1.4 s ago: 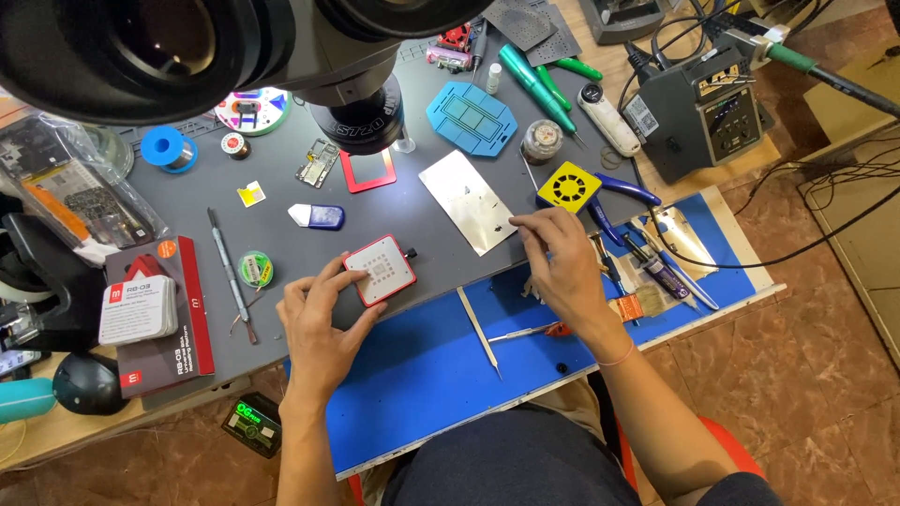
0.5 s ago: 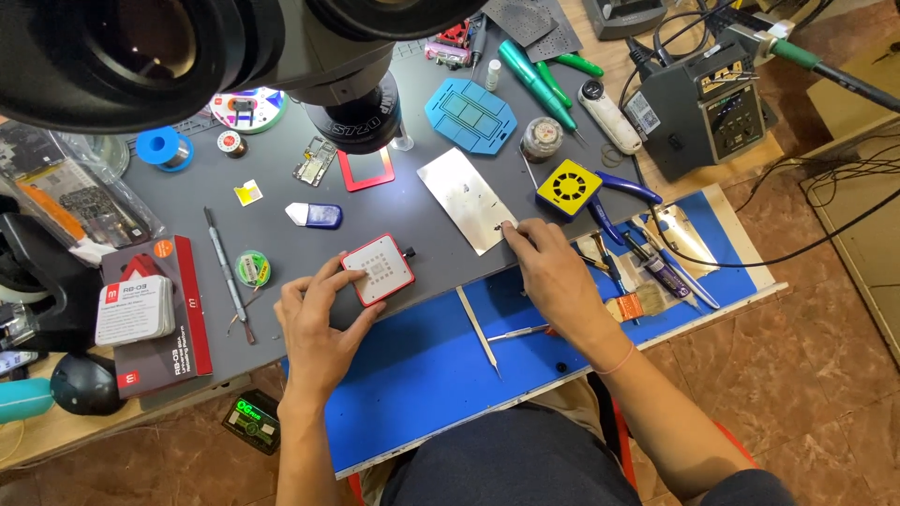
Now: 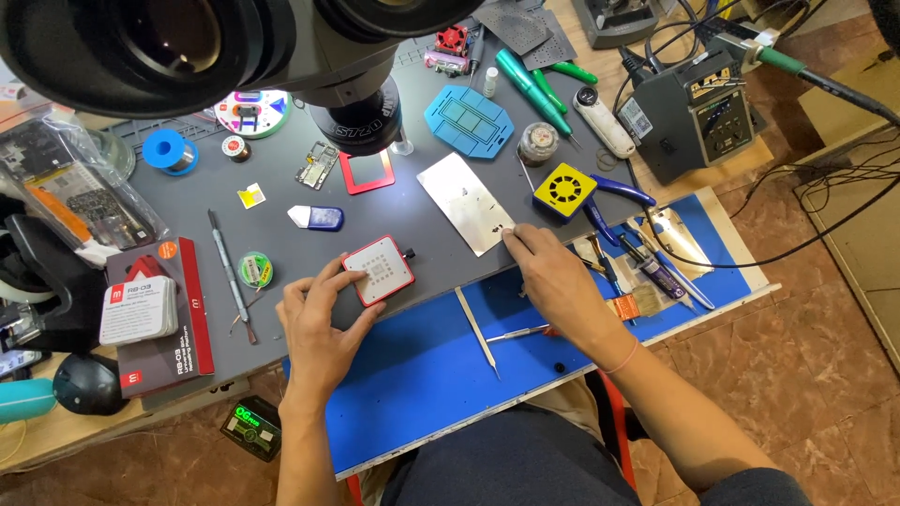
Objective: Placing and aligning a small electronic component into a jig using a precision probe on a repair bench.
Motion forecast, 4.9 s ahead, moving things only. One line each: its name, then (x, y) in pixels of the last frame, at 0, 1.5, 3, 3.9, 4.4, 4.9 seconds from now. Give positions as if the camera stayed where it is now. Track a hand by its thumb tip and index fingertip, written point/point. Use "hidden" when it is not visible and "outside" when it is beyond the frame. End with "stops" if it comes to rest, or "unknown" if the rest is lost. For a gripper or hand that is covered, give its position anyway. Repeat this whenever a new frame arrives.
yellow and blue cube UV lamp: (564, 191) (564, 191) (564, 191) (528, 210) (520, 207) (508, 217)
right hand: (529, 263)/(507, 239) (515, 258)/(498, 259) (538, 273)/(550, 235) (505, 234)/(549, 156) (507, 227)/(543, 154) (489, 246)/(520, 163)

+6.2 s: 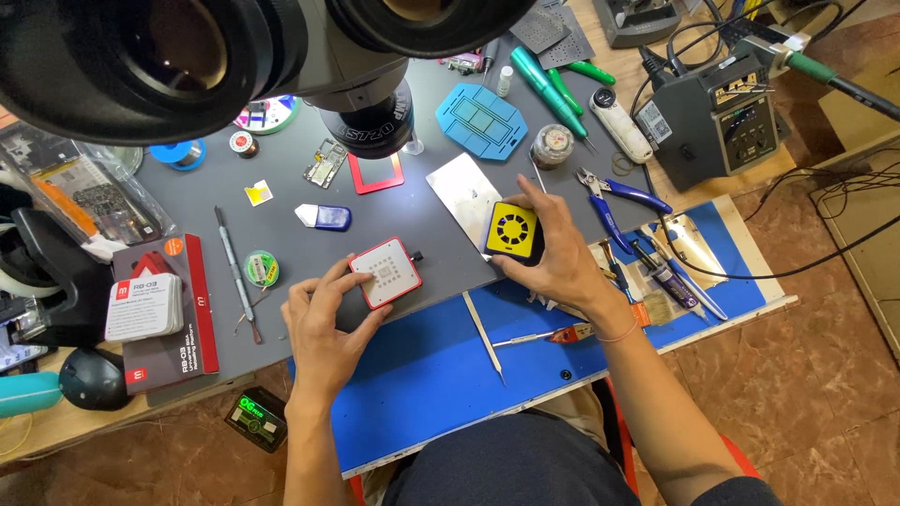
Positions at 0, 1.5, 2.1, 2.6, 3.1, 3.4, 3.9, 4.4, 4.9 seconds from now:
crumpled white tissue: (540, 299) (533, 296) (456, 339) (458, 341) (457, 336) (468, 345) (495, 348) (469, 340) (487, 338)
paintbrush with red and wood handle: (579, 332) (579, 332) (579, 332) (582, 329) (560, 331) (560, 331) (551, 317) (554, 298) (576, 310)
left hand: (387, 306)/(367, 280) (390, 322)/(346, 282) (448, 357)/(444, 321) (456, 346)/(455, 329) (458, 341)/(458, 323) (454, 342)/(464, 328) (500, 342)/(504, 337) (464, 339)/(475, 324) (486, 344)/(483, 317)
right hand: (499, 265)/(518, 184) (545, 303)/(547, 294) (457, 350)/(450, 337) (597, 350)/(588, 316) (603, 285)/(614, 282) (611, 299)/(607, 292) (552, 350)/(555, 339) (545, 326)/(551, 323) (531, 327)/(532, 314)

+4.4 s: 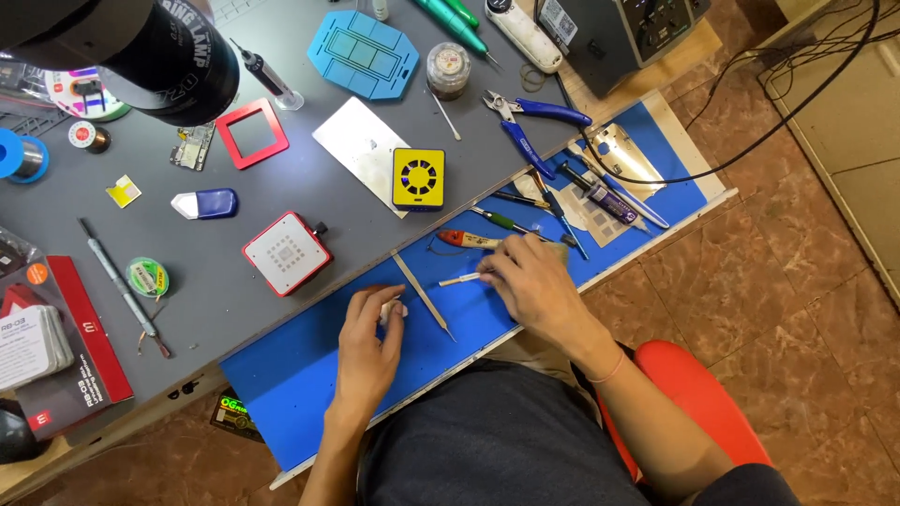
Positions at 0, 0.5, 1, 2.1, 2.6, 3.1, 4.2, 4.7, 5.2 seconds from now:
crumpled white tissue: (392, 309) (410, 303) (389, 302) stops
slim silver scalpel: (471, 277) (461, 287) (348, 204) stops
gray double-ended spatula: (124, 287) (124, 287) (124, 287) (304, 311) (468, 70) (459, 131) (410, 346) (444, 294) (507, 164)
small white solder paste jar: (447, 72) (447, 72) (447, 72) (447, 72) (448, 73) (415, 136) (365, 346) (375, 311) (331, 300)
round clear jar lid: (449, 63) (449, 63) (449, 63) (449, 63) (449, 63) (422, 129) (366, 346) (397, 292) (475, 151)
left hand: (396, 306)/(404, 289) (417, 307)/(411, 280) (374, 331)/(374, 316) (251, 294)/(254, 274) (343, 301)/(361, 312) (370, 326)/(354, 292) (323, 312)/(378, 339) (334, 313)/(388, 311) (298, 329)/(312, 269)
right hand: (481, 275)/(487, 270) (447, 285)/(443, 271) (351, 271)/(343, 216) (342, 324)/(317, 273) (418, 81)/(435, 51) (386, 162)/(397, 103) (376, 368)/(339, 363) (393, 321)/(360, 291) (475, 146)/(457, 111)

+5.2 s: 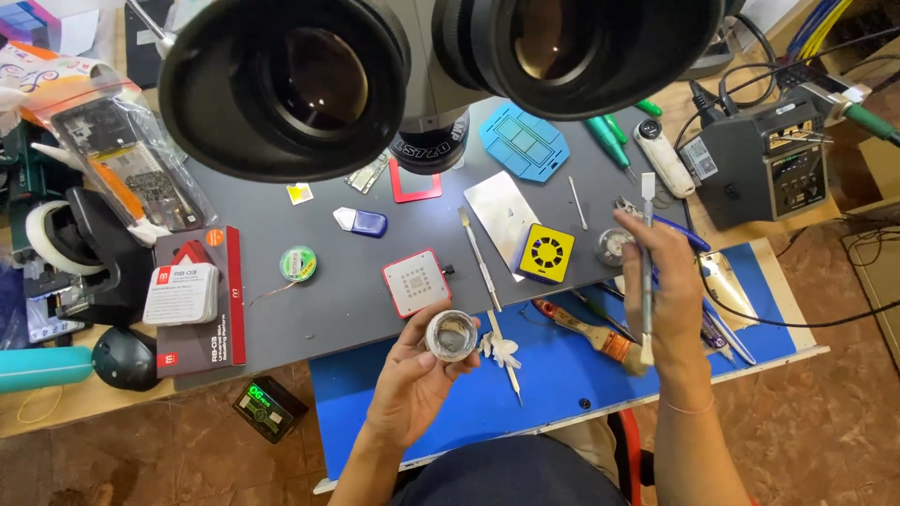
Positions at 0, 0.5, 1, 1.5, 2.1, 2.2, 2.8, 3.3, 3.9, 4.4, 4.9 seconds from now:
crumpled white tissue: (499, 349) (499, 349) (499, 349) (499, 349) (499, 349) (499, 349) (499, 349) (499, 349) (499, 349) (486, 352) (468, 355)
gray double-ended spatula: (647, 268) (565, 368) (560, 367) (542, 370) (532, 388) (532, 389) (559, 317) (586, 332) (612, 364) (613, 367) (573, 358)
small white solder paste jar: (451, 336) (437, 335) (420, 317) (414, 322) (420, 335) (420, 335) (397, 335) (326, 302) (332, 293) stops
left hand: (434, 355)/(450, 305) (447, 358)/(429, 310) (409, 337)/(406, 296) (423, 347)/(398, 301) (439, 358)/(401, 324) (440, 357)/(400, 326) (412, 360)/(384, 321) (352, 313)/(299, 294) (362, 317)/(329, 307) (468, 353)/(471, 346) (454, 364)/(450, 354)
right hand: (626, 247)/(622, 215) (525, 370)/(503, 312) (488, 349)/(489, 336) (479, 345)/(469, 316) (462, 356)/(456, 331) (462, 357)/(454, 332) (505, 314)/(492, 313) (528, 328)/(525, 319) (555, 353)/(551, 345) (551, 359)/(547, 347) (512, 361)/(505, 350)

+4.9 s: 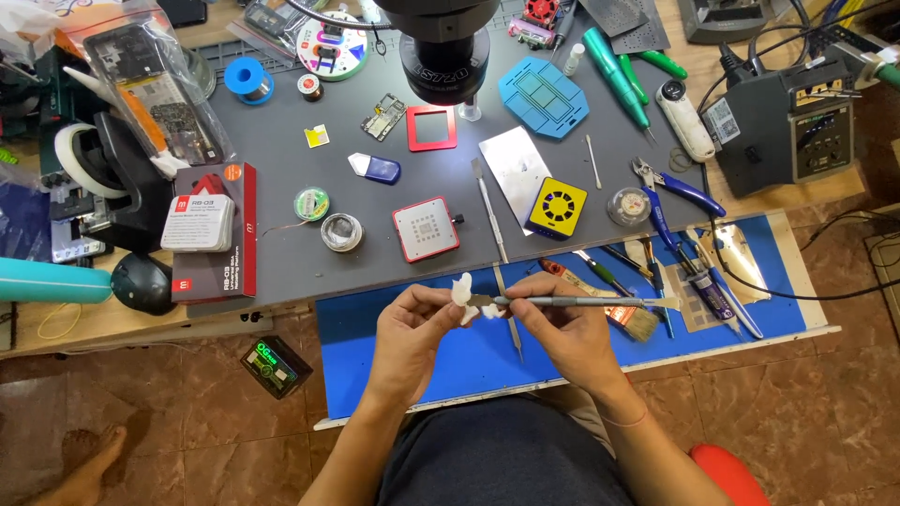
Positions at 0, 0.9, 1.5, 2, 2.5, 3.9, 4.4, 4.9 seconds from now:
crumpled white tissue: (470, 298) (460, 316) (467, 333) (449, 317) (432, 305) (444, 299) stops
gray double-ended spatula: (574, 301) (544, 276) (537, 264) (545, 280) (575, 257) (557, 267) (644, 248) (574, 273)
left hand: (456, 307)/(452, 299) (450, 311)/(458, 306) (457, 319)/(467, 329) (438, 305)/(453, 313) (419, 297)/(436, 293) (450, 308)/(450, 295) (435, 295)/(435, 283) (362, 248)/(293, 218)
right hand: (513, 302)/(507, 291) (509, 275)/(492, 282) (511, 263)/(500, 282) (515, 276)/(503, 288) (579, 243)/(553, 246) (561, 270)/(553, 222) (671, 271)/(590, 231) (520, 275)/(527, 272)

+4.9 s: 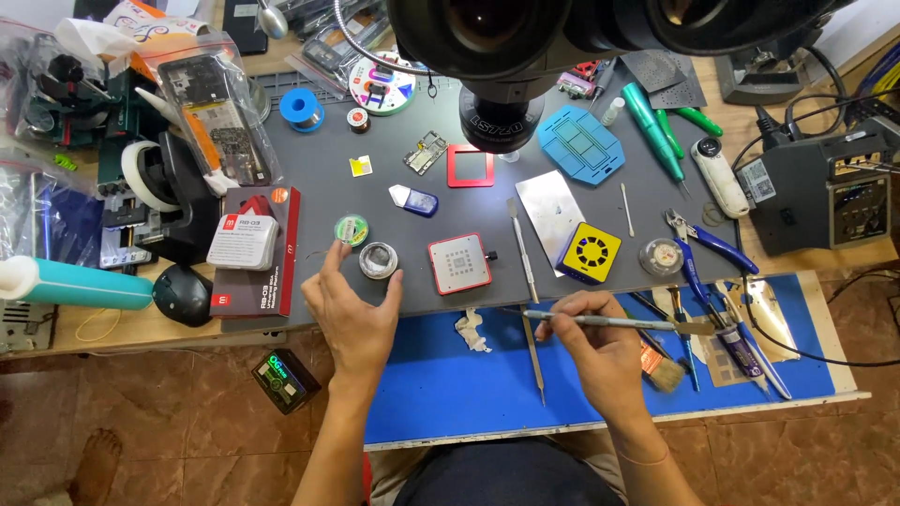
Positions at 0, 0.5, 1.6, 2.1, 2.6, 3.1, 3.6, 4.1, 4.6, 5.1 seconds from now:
gray double-ended spatula: (612, 322) (573, 326) (555, 340) (558, 345) (559, 346) (563, 346) (566, 351) (554, 365) (590, 313) (586, 312)
small white solder paste jar: (378, 260) (414, 278) (428, 302) (429, 304) (430, 306) (434, 307) (443, 312) (451, 314) (440, 309) (447, 318)
left hand: (399, 277)/(337, 243) (426, 303)/(403, 258) (436, 332)/(418, 272) (436, 336)/(420, 274) (438, 336)/(422, 277) (440, 336)/(426, 279) (443, 339)/(432, 286) (449, 335)/(444, 299) (450, 335)/(425, 291) (467, 346)/(432, 300)
right hand: (557, 319)/(564, 316) (502, 308)/(494, 286) (468, 321)/(469, 314) (470, 322)/(473, 316) (473, 323)/(476, 319) (476, 324)/(482, 318) (477, 324)/(483, 320) (479, 323)/(486, 324) (520, 290)/(521, 307) (523, 290)/(522, 303)

